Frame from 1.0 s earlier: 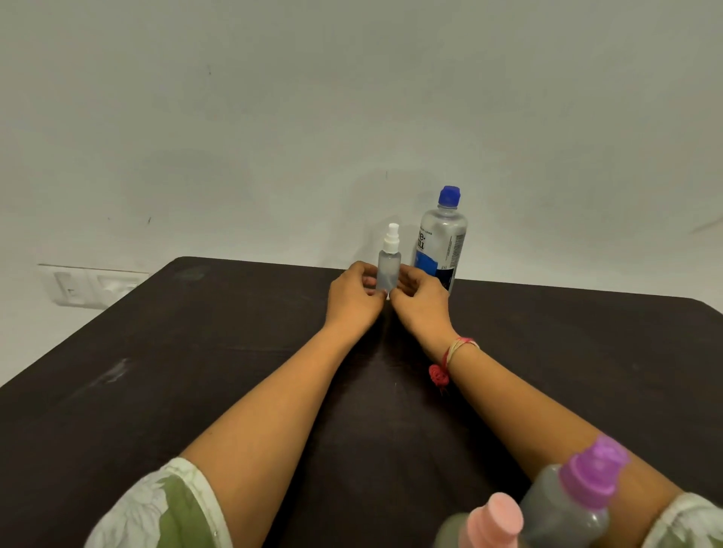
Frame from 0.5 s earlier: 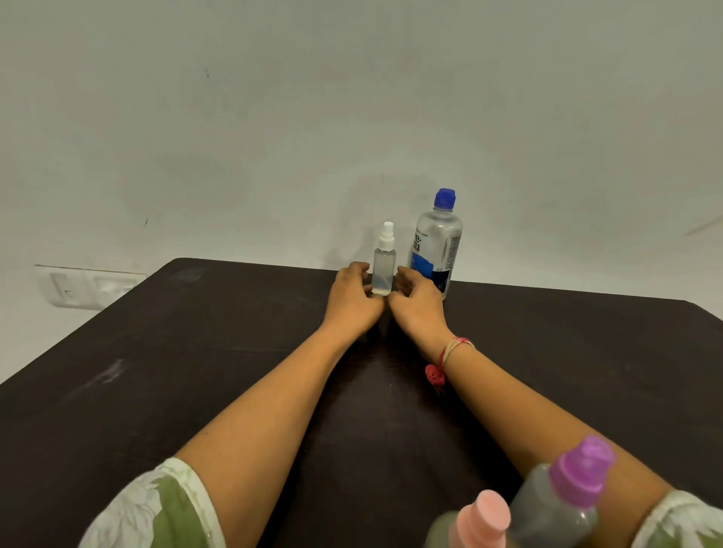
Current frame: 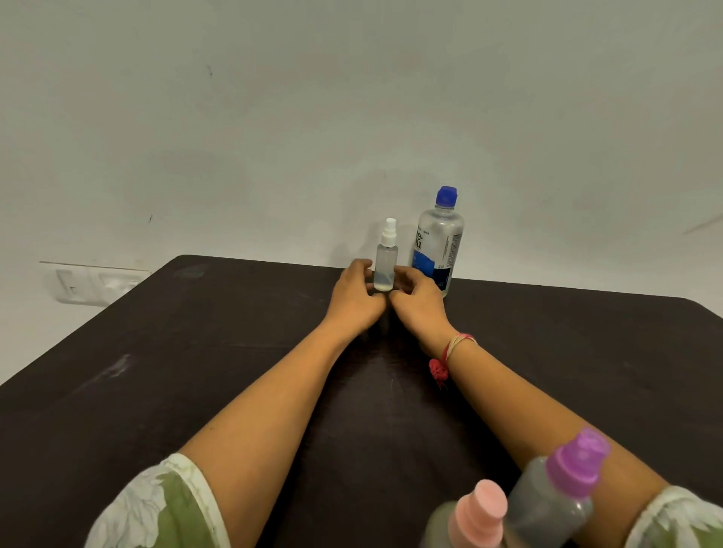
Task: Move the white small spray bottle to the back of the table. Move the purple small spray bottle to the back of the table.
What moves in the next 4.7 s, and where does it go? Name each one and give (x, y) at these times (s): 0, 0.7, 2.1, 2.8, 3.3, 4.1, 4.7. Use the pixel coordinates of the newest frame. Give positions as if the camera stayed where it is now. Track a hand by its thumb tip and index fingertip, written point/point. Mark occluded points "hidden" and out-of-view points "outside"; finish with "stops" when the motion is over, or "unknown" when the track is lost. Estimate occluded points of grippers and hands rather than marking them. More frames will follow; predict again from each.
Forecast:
small spray bottle with purple cap: (552, 496) (552, 496) (442, 381) (365, 294) (351, 268) (350, 258) (352, 255)
left hand: (381, 293)/(372, 261) (391, 395)/(395, 351) (402, 390)/(408, 367) (366, 305)/(357, 295) (350, 281)/(346, 270) (341, 278)/(335, 261) (348, 283)/(347, 263)
right hand: (390, 293)/(389, 267) (499, 402)/(471, 386) (425, 412)/(429, 360) (363, 318)/(376, 292) (348, 292)/(363, 270) (356, 297)/(360, 264) (356, 302)/(359, 262)

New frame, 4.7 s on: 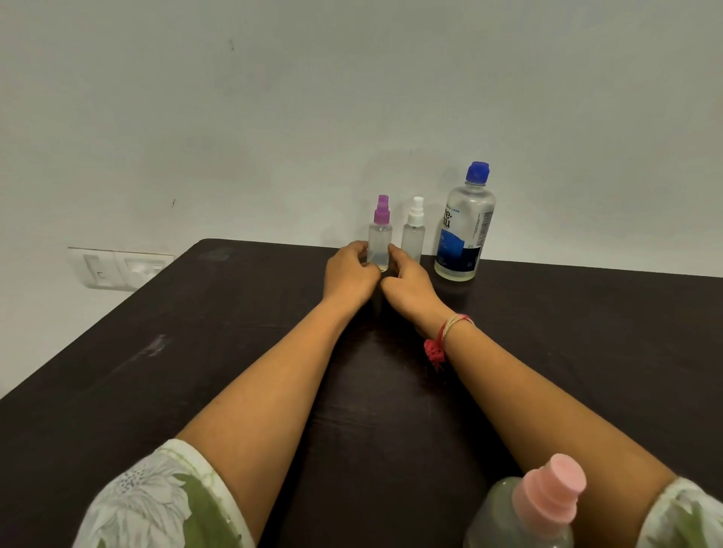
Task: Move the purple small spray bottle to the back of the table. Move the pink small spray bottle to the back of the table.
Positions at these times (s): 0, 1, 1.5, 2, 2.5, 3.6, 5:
small spray bottle with pink cap: (523, 523) (523, 523) (513, 522) (389, 374) (353, 278) (341, 244) (345, 237)
left hand: (375, 264)/(373, 244) (401, 479)/(411, 437) outside/(458, 497) (413, 399)/(377, 366) (362, 293)/(343, 275) (349, 259)/(333, 239) (355, 277)/(339, 256)
right hand: (384, 283)/(385, 243) (553, 520)/(493, 441) outside/(508, 505) (378, 422)/(400, 368) (352, 305)/(363, 282) (354, 268)/(352, 251) (367, 288)/(361, 264)

